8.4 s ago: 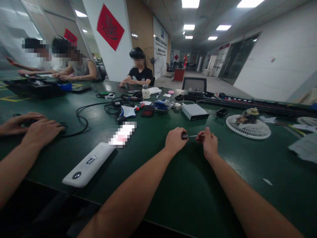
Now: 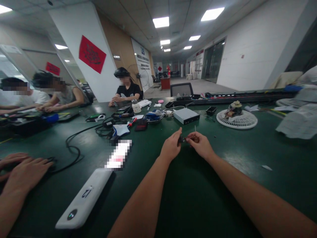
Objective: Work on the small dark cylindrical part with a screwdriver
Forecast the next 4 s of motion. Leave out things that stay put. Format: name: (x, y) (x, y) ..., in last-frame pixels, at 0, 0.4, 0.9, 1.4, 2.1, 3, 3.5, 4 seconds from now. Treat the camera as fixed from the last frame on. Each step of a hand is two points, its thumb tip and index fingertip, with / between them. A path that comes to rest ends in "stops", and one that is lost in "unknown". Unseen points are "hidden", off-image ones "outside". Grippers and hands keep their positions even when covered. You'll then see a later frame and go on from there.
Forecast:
small dark cylindrical part: (181, 139) (184, 144) (181, 143) (182, 147) hidden (179, 145) (181, 146) (185, 146)
red-handled screwdriver: (196, 134) (192, 137) (185, 140) (186, 142) (186, 141) (186, 139) (192, 136) (192, 136)
left hand: (178, 143)/(182, 128) (180, 147)/(185, 132) (178, 146)/(182, 140) (180, 147)/(180, 148) (181, 144)/(182, 144) (176, 147)/(178, 145) (181, 149)/(184, 147) (184, 149)/(184, 148)
right hand: (186, 139)/(187, 138) (187, 146)/(183, 144) (187, 150)/(178, 142) (187, 150)/(181, 150) (187, 150)/(182, 151) (183, 153)/(181, 149) (188, 149)/(187, 145) (190, 146)/(188, 145)

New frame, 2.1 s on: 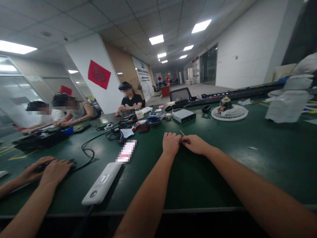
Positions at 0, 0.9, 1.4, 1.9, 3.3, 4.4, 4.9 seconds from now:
red-handled screwdriver: (184, 136) (183, 134) (188, 131) (189, 130) stops
left hand: (179, 139)/(180, 139) (176, 142)/(178, 140) (180, 143)/(183, 141) (182, 142)/(183, 142) (180, 140)/(179, 138) (149, 138)/(146, 137) (183, 143)/(184, 141)
right hand: (185, 143)/(181, 145) (182, 146)/(179, 142) (186, 142)/(184, 139) (188, 140)/(186, 139) (187, 143)/(188, 139) (184, 140)/(186, 139) (187, 141)/(188, 137)

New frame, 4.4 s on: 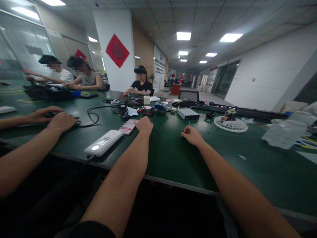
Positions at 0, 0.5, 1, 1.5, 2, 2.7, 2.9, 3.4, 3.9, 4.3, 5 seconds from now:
small dark cylindrical part: (181, 133) (181, 133) (182, 133) (181, 132) (181, 132) (182, 132) (177, 130) (174, 128) stops
left hand: (151, 122)/(148, 121) (180, 136)/(181, 135) (183, 136)/(182, 134) (183, 134)/(180, 133) (180, 136)/(182, 130) (181, 135)/(183, 133) (179, 135)/(180, 128) (177, 132)/(176, 128) stops
right hand: (182, 133)/(184, 134) (184, 136)/(187, 133) (185, 133)/(188, 130) (183, 133)/(186, 129) (183, 133)/(187, 129) (182, 132)/(184, 131) (186, 125)/(184, 126) (186, 129)/(185, 128) (185, 129)/(184, 129) (184, 129)/(183, 131) (184, 129)/(184, 132)

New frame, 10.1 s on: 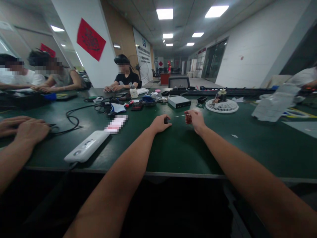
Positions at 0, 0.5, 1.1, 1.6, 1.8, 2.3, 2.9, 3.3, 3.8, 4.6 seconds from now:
small dark cylindrical part: (167, 120) (166, 120) (168, 120) (168, 120) (168, 121) (167, 119) (168, 118) (169, 120) (169, 121) (174, 122)
red-handled screwdriver: (186, 116) (182, 119) (182, 120) (182, 119) (181, 120) (185, 115) (180, 119) (180, 119) (180, 121) (183, 116)
left hand: (171, 125)/(170, 120) (169, 125)/(169, 118) (172, 126)/(171, 120) (172, 126)/(171, 120) (172, 126)/(171, 120) (172, 122)/(170, 118) (172, 120)/(169, 118) (172, 125)/(171, 119) (170, 126)/(171, 121) (177, 128)/(177, 123)
right hand: (187, 111)/(185, 115) (181, 118)/(180, 118) (181, 119)/(179, 119) (181, 119)/(179, 119) (181, 119)/(179, 120) (183, 112)/(181, 115) (182, 124)/(175, 121) (178, 126)/(178, 122) (177, 126)/(177, 123) (178, 122)/(181, 119)

